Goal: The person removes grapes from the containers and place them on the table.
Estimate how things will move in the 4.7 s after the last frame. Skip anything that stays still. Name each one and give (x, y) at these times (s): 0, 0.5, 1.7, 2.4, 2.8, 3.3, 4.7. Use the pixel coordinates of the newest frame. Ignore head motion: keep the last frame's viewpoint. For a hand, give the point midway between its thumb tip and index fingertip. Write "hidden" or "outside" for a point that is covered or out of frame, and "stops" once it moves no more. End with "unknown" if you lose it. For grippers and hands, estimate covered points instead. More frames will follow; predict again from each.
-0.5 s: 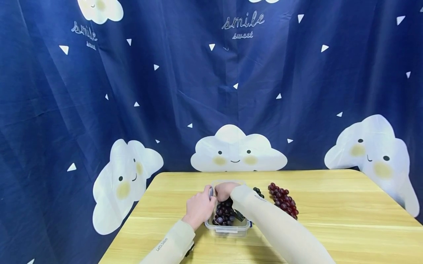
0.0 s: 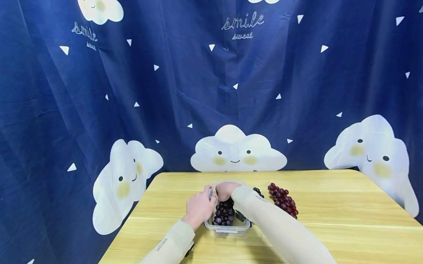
right hand: (221, 198) (222, 196) (223, 198) (220, 198) (221, 199) (220, 197) (217, 189)

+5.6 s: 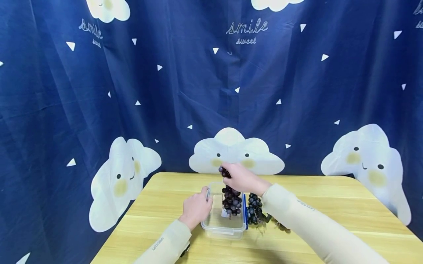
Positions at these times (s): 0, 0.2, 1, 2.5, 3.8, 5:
large dark purple grape bunch: (231, 195) (233, 192) (249, 183) (292, 186) (313, 203) (310, 202)
right hand: (222, 177) (224, 174) (242, 164) (286, 166) (307, 181) (303, 181)

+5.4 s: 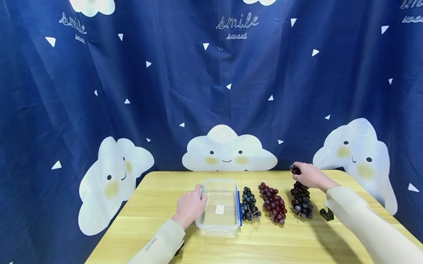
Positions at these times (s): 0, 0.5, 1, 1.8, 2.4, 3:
right hand: (294, 176) (287, 174) (282, 175) (285, 180) (287, 186) unknown

